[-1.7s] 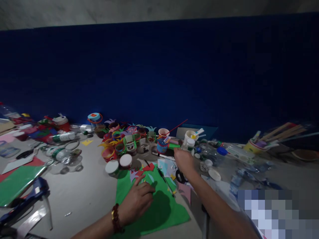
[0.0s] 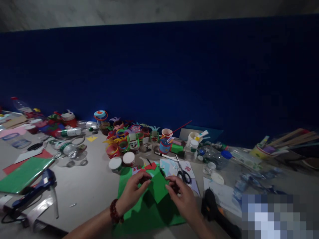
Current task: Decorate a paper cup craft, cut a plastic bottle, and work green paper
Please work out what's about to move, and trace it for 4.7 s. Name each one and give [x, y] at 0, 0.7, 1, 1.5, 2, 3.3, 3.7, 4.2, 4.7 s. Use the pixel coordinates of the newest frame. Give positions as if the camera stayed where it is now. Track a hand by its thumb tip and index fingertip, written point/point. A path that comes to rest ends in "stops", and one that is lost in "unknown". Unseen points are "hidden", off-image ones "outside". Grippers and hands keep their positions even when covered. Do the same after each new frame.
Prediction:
small green paper piece: [159, 187] [159, 189] [160, 189] [158, 184] [159, 190] [156, 189] [158, 193] [158, 193] [153, 194]
left hand: [150, 180]/[151, 180] [144, 182]/[150, 182] [153, 185]/[154, 184] [149, 182]/[151, 184] [150, 181]/[151, 183] [147, 185]/[148, 185] [148, 188]/[151, 185] [143, 188]/[148, 183] [141, 193]/[143, 179]
right hand: [168, 185]/[165, 181] [168, 188]/[164, 183] [170, 188]/[166, 183] [170, 185]/[168, 179] [167, 187]/[169, 193] [177, 182]/[171, 179] [168, 188]/[167, 187] [169, 189]/[168, 188] [162, 190]/[161, 190]

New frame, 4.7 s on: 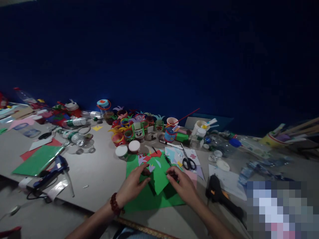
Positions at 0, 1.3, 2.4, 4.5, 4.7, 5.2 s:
small green paper piece: [160, 179] [161, 183] [174, 159] [165, 166] [165, 166] hidden
left hand: [148, 178]/[149, 165] [151, 176]/[157, 177] [164, 162]/[162, 148] [162, 168]/[156, 169] [161, 170]/[156, 170] [166, 183]/[160, 180]
right hand: [169, 176]/[167, 175] [173, 181]/[167, 179] [185, 157]/[181, 158] [179, 143]/[181, 139] stops

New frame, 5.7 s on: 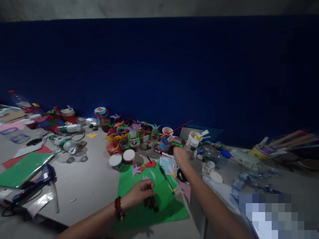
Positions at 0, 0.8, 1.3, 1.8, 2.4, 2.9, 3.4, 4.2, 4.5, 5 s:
left hand: [157, 192]/[151, 190] [154, 190]/[150, 190] [146, 216]/[154, 208] [146, 217]/[155, 207] [149, 223]/[158, 205] [150, 228]/[159, 206] outside/[158, 216] [154, 237]/[158, 210] stops

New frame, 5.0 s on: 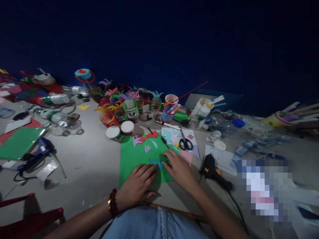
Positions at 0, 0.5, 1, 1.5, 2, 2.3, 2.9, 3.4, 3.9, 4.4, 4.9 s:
left hand: [156, 195]/[159, 173] [157, 194]/[158, 171] [159, 193]/[159, 171] [159, 193]/[159, 171] [159, 193]/[159, 171] [159, 193]/[159, 170] [160, 193]/[159, 171] [160, 192]/[159, 170] [163, 191]/[162, 169] [160, 193]/[161, 170] [159, 194]/[160, 170]
right hand: [165, 163]/[163, 157] [170, 176]/[163, 167] [170, 176]/[164, 166] [168, 176]/[164, 165] [168, 177]/[164, 165] [167, 177]/[164, 165] stops

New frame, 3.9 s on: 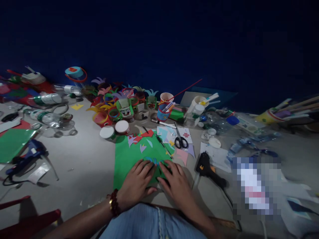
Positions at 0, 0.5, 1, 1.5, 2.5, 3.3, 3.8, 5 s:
black pen: [162, 144] [162, 144] [162, 144] [161, 146] [158, 150] [159, 151] [159, 151] [164, 154]
right hand: [161, 177]/[159, 164] [161, 178]/[159, 165] [161, 178]/[159, 166] [163, 148]/[158, 140] [151, 153]/[151, 152] [152, 153]/[151, 155] [151, 153]/[151, 154] [155, 155]/[155, 158]

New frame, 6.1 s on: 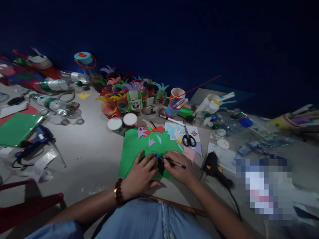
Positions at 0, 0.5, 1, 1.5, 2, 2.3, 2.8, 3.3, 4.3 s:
black pen: [175, 163] [176, 167] [176, 163] [177, 159] [177, 157] [177, 156] [177, 155] [177, 155] [180, 155]
right hand: [165, 159]/[164, 163] [166, 162]/[164, 166] [166, 161]/[165, 164] [167, 158]/[167, 163] [167, 157]/[167, 160] [167, 156]/[167, 159] [167, 155]/[167, 158] stops

